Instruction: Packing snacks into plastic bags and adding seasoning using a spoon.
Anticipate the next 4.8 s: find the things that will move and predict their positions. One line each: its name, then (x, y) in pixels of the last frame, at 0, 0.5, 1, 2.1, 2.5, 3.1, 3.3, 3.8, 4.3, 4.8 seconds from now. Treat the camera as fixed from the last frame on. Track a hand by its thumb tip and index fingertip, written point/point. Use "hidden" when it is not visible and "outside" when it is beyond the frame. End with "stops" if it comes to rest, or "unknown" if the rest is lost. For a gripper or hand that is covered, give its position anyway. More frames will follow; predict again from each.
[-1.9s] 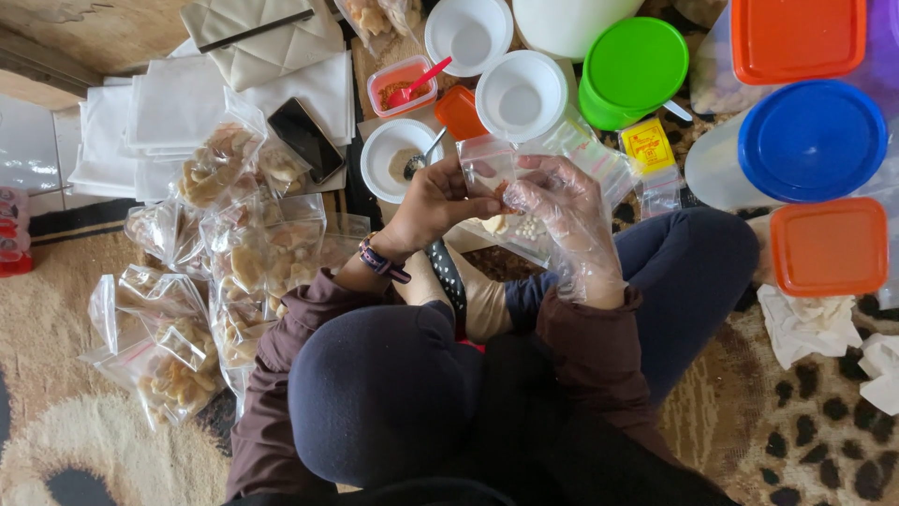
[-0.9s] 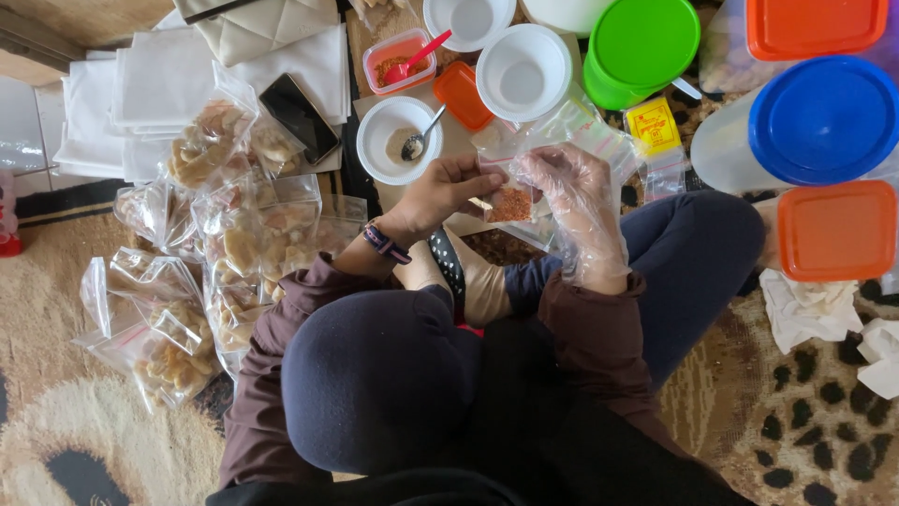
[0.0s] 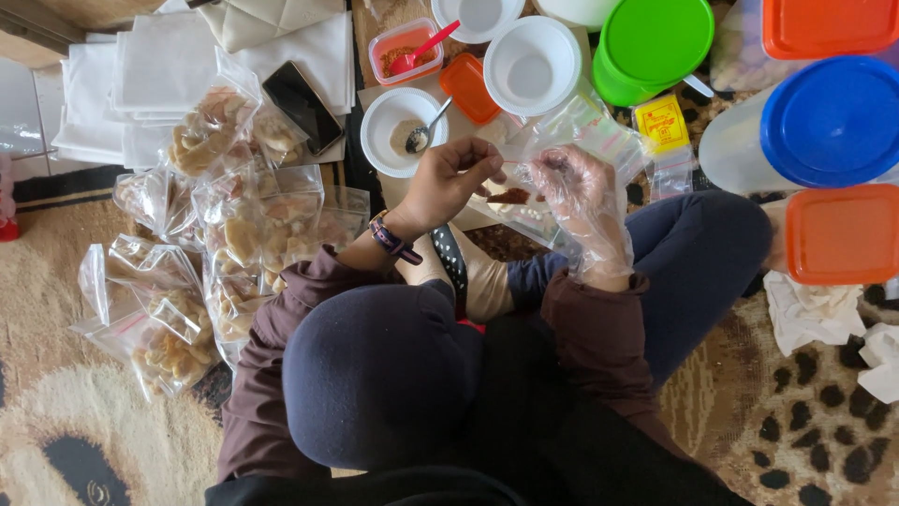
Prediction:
small clear sachet of red chili seasoning: (508, 188) (462, 240) (491, 204) (476, 133) (483, 142) (490, 133) (499, 159) (520, 201) (525, 206) (600, 156)
clear zip bag of snacks: (514, 208) (514, 208) (514, 208) (514, 208) (514, 208) (514, 208) (514, 208) (514, 208) (514, 208) (547, 124)
small clear sachet of pale seasoning: hidden (493, 131) (493, 131) hidden hidden hidden hidden hidden hidden (604, 133)
left hand: (499, 163)/(500, 164) (465, 238)/(464, 235) (486, 195)/(485, 196) (473, 223)/(480, 195) (472, 222)/(475, 193) (471, 194)/(468, 164) (480, 158)/(474, 127) (520, 178)/(525, 177) (523, 204)/(524, 184) (530, 236)/(554, 167)
right hand: (523, 162)/(534, 166) (461, 238)/(469, 232) (489, 192)/(496, 193) (494, 124)/(495, 126) (500, 131)/(499, 130) (493, 136)/(504, 135) (510, 156)/(525, 155) (524, 180)/(541, 154) (527, 179)/(537, 174) (602, 135)/(621, 135)

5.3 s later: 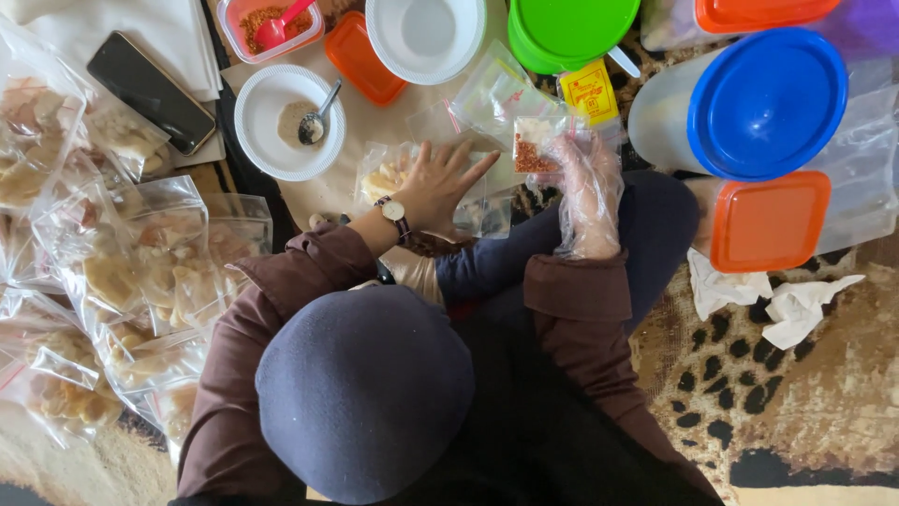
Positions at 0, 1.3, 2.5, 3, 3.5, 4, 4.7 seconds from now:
small clear sachet of red chili seasoning: (534, 150) (473, 210) (439, 206) (436, 206) (438, 206) (445, 206) (427, 314)
clear zip bag of snacks: (426, 187) (419, 197) (412, 195) (420, 206) (420, 207) (424, 206) (377, 326)
left hand: (461, 244)/(497, 153) (469, 237)/(454, 155) (458, 233)/(439, 123) (438, 224)/(437, 178) (435, 225)/(431, 196) (439, 222)/(427, 202) (390, 348)/(381, 295)
right hand: (555, 135)/(559, 133) (478, 212)/(475, 192) (440, 192)/(444, 180) (447, 221)/(446, 187) (466, 214)/(457, 191) (473, 181)/(484, 184) (436, 275)/(451, 236)

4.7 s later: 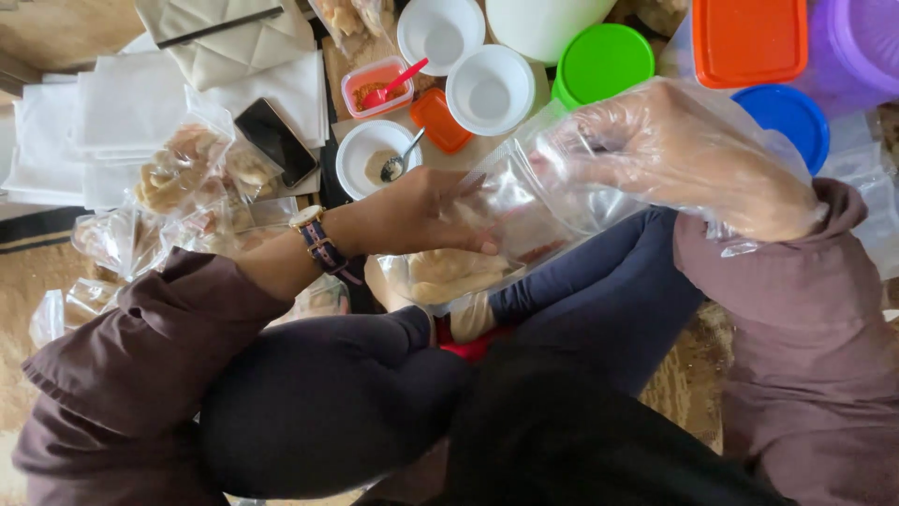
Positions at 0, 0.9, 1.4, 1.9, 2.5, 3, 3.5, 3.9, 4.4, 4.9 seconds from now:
small clear sachet of red chili seasoning: (527, 218) (584, 243) (575, 261) (577, 259) (577, 258) (560, 272) (545, 260) (545, 257) (559, 232) (532, 233)
clear zip bag of snacks: (485, 232) (523, 262) (518, 268) (517, 262) (517, 262) (513, 284) (505, 268) (498, 272) (513, 255) (498, 257)
left hand: (491, 255)/(483, 221) (524, 257)/(557, 179) (526, 265)/(559, 185) (529, 257)/(555, 171) (532, 257)/(553, 162) (527, 234)/(543, 208) (513, 190)/(542, 178) (475, 160)/(529, 160) (501, 178)/(537, 158) (489, 163)/(502, 155)
right hand: (543, 168)/(545, 162) (625, 247)/(655, 118) (634, 258)/(644, 212) (630, 247)/(640, 206) (598, 256)/(604, 192) (572, 239)/(554, 210) (547, 217)/(541, 169) (614, 232)/(687, 102) (614, 165)/(674, 87) (584, 190)/(577, 181)

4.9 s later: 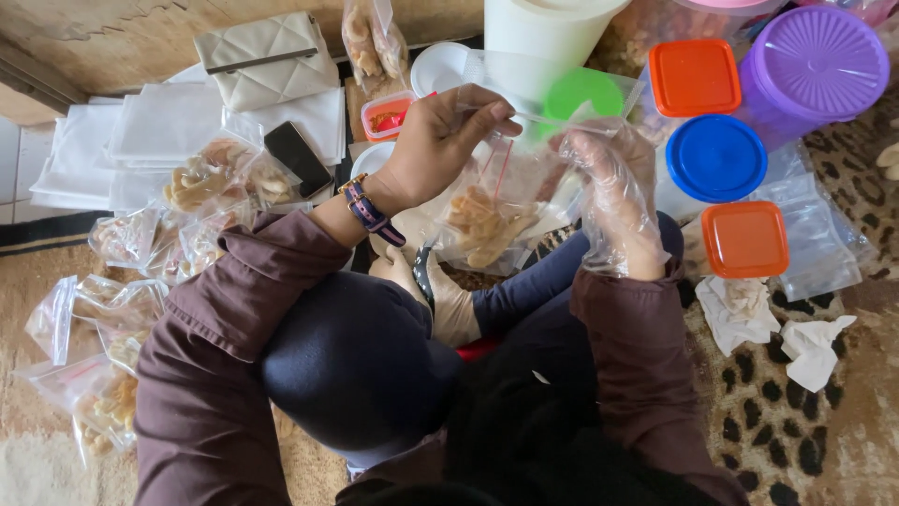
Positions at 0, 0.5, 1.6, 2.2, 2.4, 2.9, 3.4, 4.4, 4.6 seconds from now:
small clear sachet of red chili seasoning: (534, 174) (534, 179) (536, 182) (522, 207) (505, 215) (504, 220) (511, 211) (522, 216) (521, 217)
clear zip bag of snacks: (506, 197) (507, 201) (511, 208) (498, 215) (485, 220) (487, 219) (495, 210) (508, 210) (507, 211)
left hand: (502, 109)/(510, 113) (500, 111)/(507, 114) (506, 119)/(507, 120) (485, 164)/(491, 153) (474, 180)/(476, 170) (462, 184)/(462, 186) (469, 180)/(471, 180) (506, 188)/(501, 186) (503, 188)/(499, 186)
right hand: (574, 132)/(568, 133) (590, 128)/(589, 132) (574, 139)/(575, 133) (551, 178)/(549, 178) (531, 190)/(531, 189) (524, 197)/(527, 195) (528, 190)/(530, 191) stops

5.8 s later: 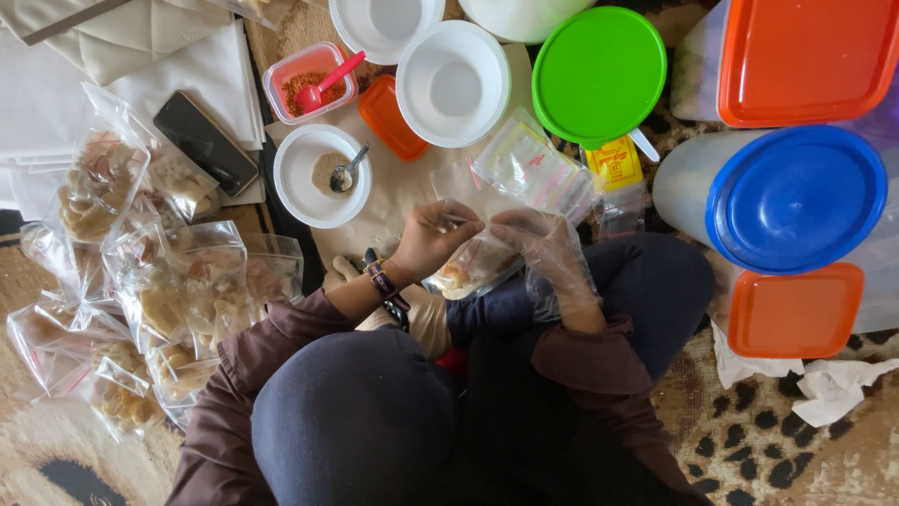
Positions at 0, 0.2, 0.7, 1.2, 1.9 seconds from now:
clear zip bag of snacks: (472, 253) (473, 253) (472, 252) (470, 244) (473, 234)
left hand: (482, 226)/(477, 219) (486, 228)/(479, 221) (491, 230)/(486, 221) (459, 205)/(462, 214) outside
right hand: (489, 228)/(495, 220) (485, 230)/(496, 222) (486, 231)/(497, 225) (502, 217)/(511, 223) (507, 219)/(509, 233)

